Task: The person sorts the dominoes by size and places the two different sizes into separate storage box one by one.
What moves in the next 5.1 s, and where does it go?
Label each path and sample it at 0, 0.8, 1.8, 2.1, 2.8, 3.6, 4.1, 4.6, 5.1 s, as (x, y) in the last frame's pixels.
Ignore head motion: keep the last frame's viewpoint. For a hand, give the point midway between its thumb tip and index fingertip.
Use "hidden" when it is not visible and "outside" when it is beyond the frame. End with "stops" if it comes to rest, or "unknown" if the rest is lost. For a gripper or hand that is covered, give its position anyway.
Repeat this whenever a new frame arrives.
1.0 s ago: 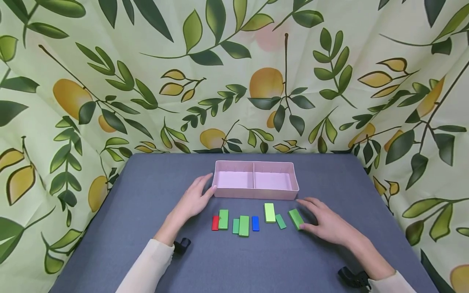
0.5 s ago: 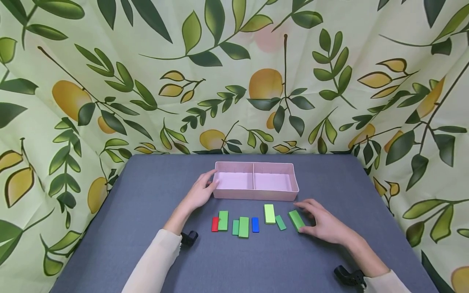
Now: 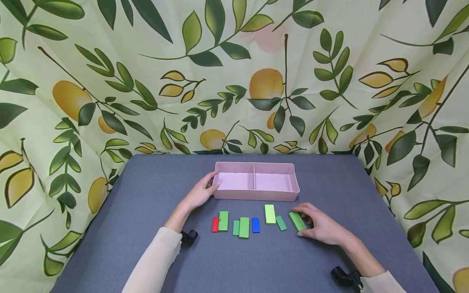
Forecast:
large green domino: (298, 221) (297, 221) (291, 205) (288, 197) (277, 181) (263, 180) (260, 183) stops
right hand: (298, 223) (299, 224) (293, 209) (291, 200) (277, 182) (264, 181) (260, 186) stops

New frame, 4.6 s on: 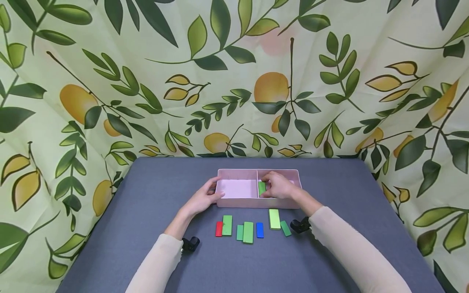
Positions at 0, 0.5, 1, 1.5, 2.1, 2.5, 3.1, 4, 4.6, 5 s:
right hand: (263, 190) (263, 189) (265, 185) (271, 190) (275, 207) (272, 221) (271, 225) (272, 225) (270, 225) (267, 223)

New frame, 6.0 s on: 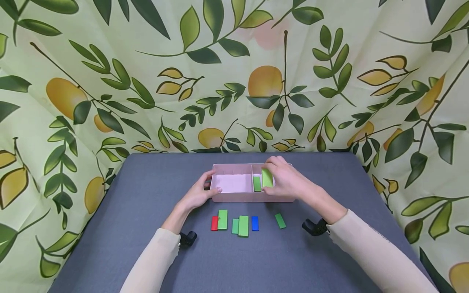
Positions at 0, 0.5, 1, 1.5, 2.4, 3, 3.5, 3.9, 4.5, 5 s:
right hand: (265, 180) (265, 178) (264, 183) (262, 185) (262, 184) (263, 180) (260, 190) (254, 205) (243, 225) (238, 231)

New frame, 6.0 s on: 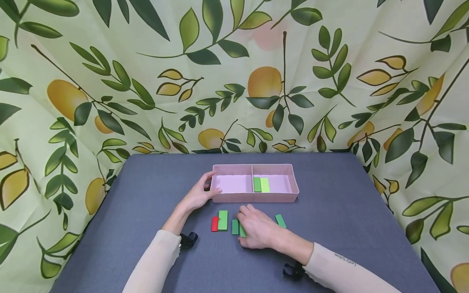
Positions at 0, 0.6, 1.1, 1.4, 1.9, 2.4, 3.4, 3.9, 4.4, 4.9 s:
large green domino: (243, 230) (253, 226) (264, 206) (267, 192) (272, 179) (274, 177) (270, 184) stops
right hand: (240, 232) (250, 227) (260, 206) (265, 191) (271, 179) (272, 178) (269, 187) (268, 182) (265, 180) (252, 192)

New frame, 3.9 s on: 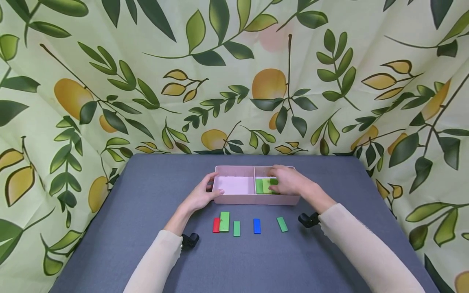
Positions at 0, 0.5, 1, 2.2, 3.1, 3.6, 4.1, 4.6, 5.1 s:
large green domino: (224, 221) (224, 221) (224, 221) (224, 223) (230, 227) (241, 223) (252, 213) (262, 198) (271, 188)
right hand: (270, 184) (267, 182) (254, 194) (223, 231) (229, 232) (240, 229) (250, 218) (260, 203) (270, 190)

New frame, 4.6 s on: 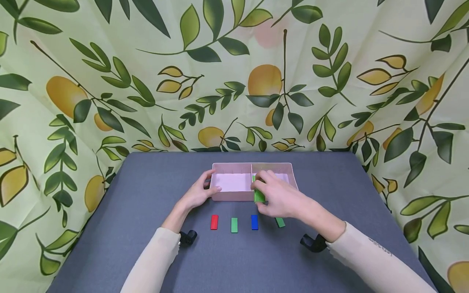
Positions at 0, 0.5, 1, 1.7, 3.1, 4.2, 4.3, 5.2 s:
large green domino: (259, 195) (268, 184) (276, 177) (279, 178) (279, 181) stops
right hand: (257, 199) (266, 186) (275, 179) (278, 180) (276, 179) (287, 178) (289, 178) (294, 181)

